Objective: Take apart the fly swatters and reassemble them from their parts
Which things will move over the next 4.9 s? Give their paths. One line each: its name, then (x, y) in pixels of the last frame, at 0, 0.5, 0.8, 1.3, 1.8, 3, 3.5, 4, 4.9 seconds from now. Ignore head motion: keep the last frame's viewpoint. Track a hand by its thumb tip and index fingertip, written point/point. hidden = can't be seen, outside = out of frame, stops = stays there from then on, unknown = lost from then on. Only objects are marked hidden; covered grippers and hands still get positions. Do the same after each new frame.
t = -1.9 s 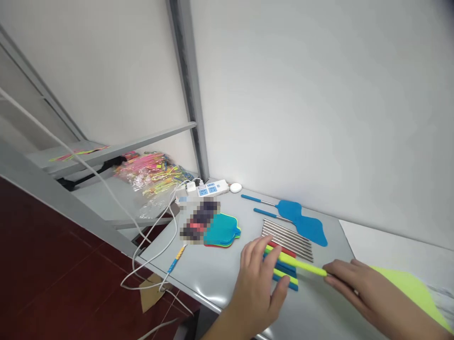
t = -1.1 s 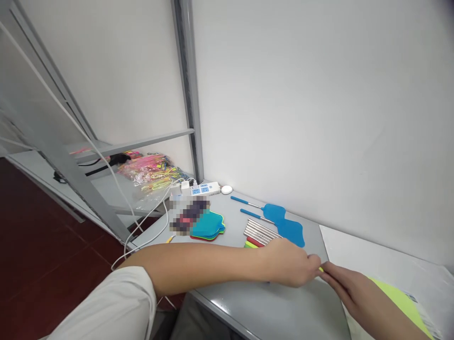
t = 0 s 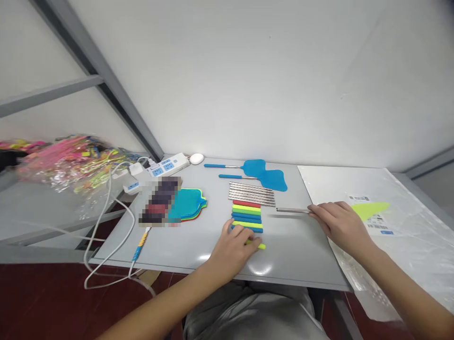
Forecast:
lime green handle grip: (255, 244) (254, 233) (251, 234) (254, 243) (254, 251) (250, 247) stops
lime green swatter head: (369, 211) (405, 252) (403, 268) (400, 270) (370, 285) outside outside outside (310, 318)
metal telescopic rod: (297, 210) (311, 228) (304, 235) (293, 244) (276, 267) (280, 325) outside hidden hidden
left hand: (256, 245)/(261, 241) (250, 233)/(248, 227) (248, 235)/(245, 225) (254, 254)/(253, 240) (254, 268)/(250, 256) (275, 339)/(272, 318) outside outside outside/(263, 327)
right hand: (312, 214)/(309, 209) (330, 238)/(325, 230) (323, 244)/(318, 238) (320, 252)/(310, 244) (300, 266)/(293, 266) outside/(341, 307) outside outside/(330, 311) outside

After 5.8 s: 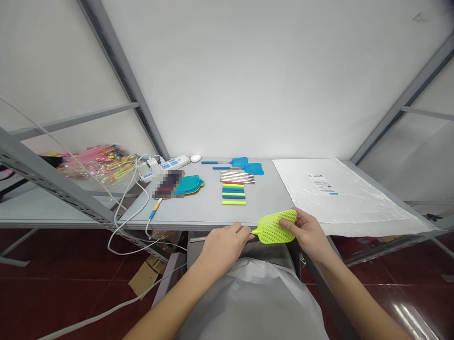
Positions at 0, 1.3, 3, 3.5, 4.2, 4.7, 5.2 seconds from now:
lime green swatter head: (276, 227) (275, 236) (281, 185) (254, 198) (201, 193) (183, 184) (183, 186)
metal telescopic rod: hidden hidden (145, 193) (204, 208) (189, 214) (163, 208) (168, 208)
left hand: (250, 236)/(243, 239) (234, 236)/(241, 240) (169, 164)/(168, 176) (216, 188)/(219, 191) (185, 184)/(191, 190) (138, 192)/(153, 195) (149, 189)/(162, 194)
right hand: (282, 220)/(280, 220) (286, 234)/(268, 233) (281, 191)/(280, 186) (252, 197)/(250, 191) (217, 188)/(219, 191) (191, 178)/(193, 181) (193, 181)/(194, 183)

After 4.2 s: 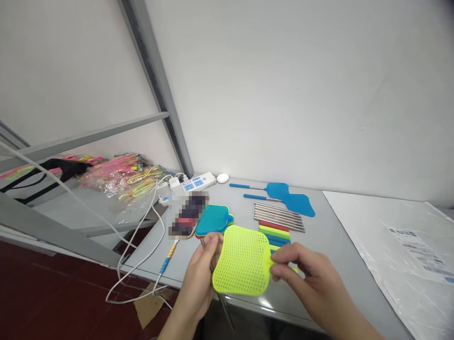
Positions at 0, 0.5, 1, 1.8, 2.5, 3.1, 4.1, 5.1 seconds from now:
lime green swatter head: (243, 261) (210, 220) (209, 221) (212, 217) stops
metal telescopic rod: (221, 300) (182, 274) (190, 273) (238, 238) (278, 236) (282, 203) (283, 205) hidden
left hand: (218, 236)/(223, 240) (153, 237)/(171, 245) (168, 232)/(183, 243) (213, 206)/(220, 213) (261, 211)/(274, 225) (296, 203)/(298, 209) (280, 204)/(288, 201) (261, 208)/(255, 193)
right hand: (274, 265)/(275, 269) (223, 217)/(225, 220) (224, 218)/(225, 220) (259, 263)/(258, 275) (296, 253)/(290, 265) (283, 230)/(276, 213) (302, 241)/(298, 233) (297, 222)/(299, 208)

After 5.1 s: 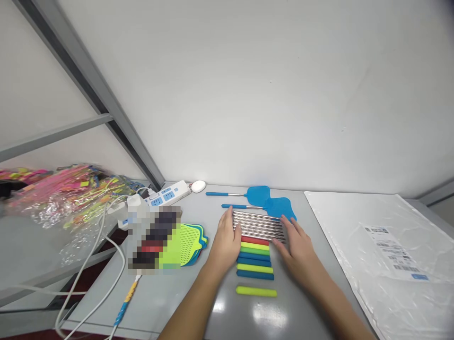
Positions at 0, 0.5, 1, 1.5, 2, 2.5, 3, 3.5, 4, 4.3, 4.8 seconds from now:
left hand: (239, 224)/(233, 206) (237, 225)/(233, 207) (237, 228)/(233, 207) (237, 228)/(233, 207) (237, 229)/(232, 206) (235, 241)/(232, 213) (236, 230)/(231, 206) (235, 227)/(232, 203) (235, 242)/(231, 216) (234, 247)/(231, 221) (233, 248)/(232, 221)
right hand: (278, 237)/(281, 219) (249, 237)/(253, 216) (252, 237)/(255, 218) (283, 232)/(286, 218) (277, 236)/(284, 215) (273, 240)/(282, 216) (280, 241)/(288, 219) (277, 235)/(284, 215) (282, 249)/(293, 228) (278, 253)/(291, 230) (276, 254)/(286, 229)

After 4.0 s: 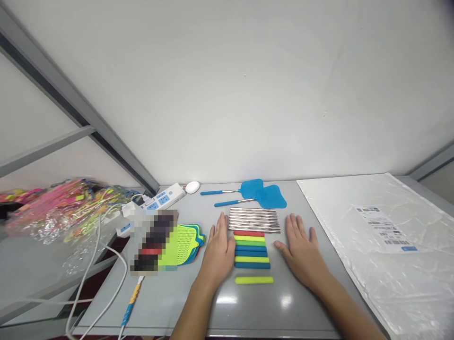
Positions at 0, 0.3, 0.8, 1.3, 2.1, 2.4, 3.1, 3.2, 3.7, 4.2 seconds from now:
blue swatter head with metal rod: (270, 196) (270, 196) (270, 196) (270, 196) (270, 196) (270, 196) (270, 196) (270, 196) (272, 199) (303, 204)
blue handle grip: (226, 203) (226, 203) (226, 203) (226, 203) (226, 203) (226, 203) (226, 203) (226, 203) (226, 203) (240, 197)
left hand: (230, 237)/(224, 213) (230, 243)/(224, 218) (229, 244)/(225, 218) (230, 234)/(227, 211) (230, 233)/(226, 210) (255, 260)/(239, 220) (252, 271)/(242, 235) (253, 270)/(242, 234) (260, 284)/(242, 238) (262, 298)/(245, 244)
right hand: (277, 239)/(286, 218) (273, 243)/(285, 220) (270, 244)/(280, 220) (272, 239)/(281, 219) (271, 236)/(279, 216) (274, 236)/(282, 216) (271, 229)/(276, 213) (263, 223)/(266, 208) (246, 201)/(246, 201) (268, 197)/(267, 201)

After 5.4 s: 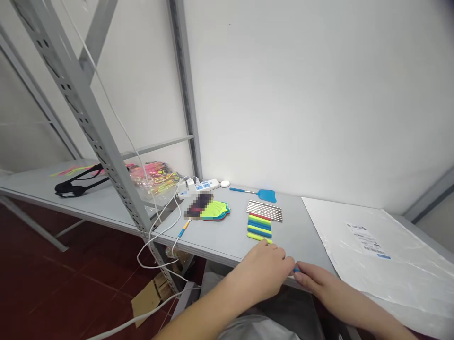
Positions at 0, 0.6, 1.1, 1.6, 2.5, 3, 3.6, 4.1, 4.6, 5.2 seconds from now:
blue swatter head with metal rod: hidden (388, 257) (350, 238) (338, 212) (328, 213) (331, 215) (331, 215) (320, 200) (328, 210) (318, 226)
blue handle grip: (295, 271) (320, 244) (286, 246) (256, 220) (263, 233) (259, 236) stops
left hand: (284, 275)/(285, 273) (319, 251)/(309, 244) (293, 253)/(275, 256) (258, 220)/(254, 228) (268, 241)/(273, 228) (266, 245)/(265, 209) (259, 246)/(256, 220) (257, 242)/(256, 219) (256, 239)/(255, 218) (260, 259)/(260, 261)
right hand: (294, 273)/(297, 289) (327, 252)/(328, 261) (307, 251)/(300, 259) (329, 211)/(327, 213) (300, 220)/(294, 215) (302, 221)/(296, 218) (302, 221)/(295, 219) (304, 219)/(297, 219) (306, 220)/(295, 217) (291, 240)/(291, 222)

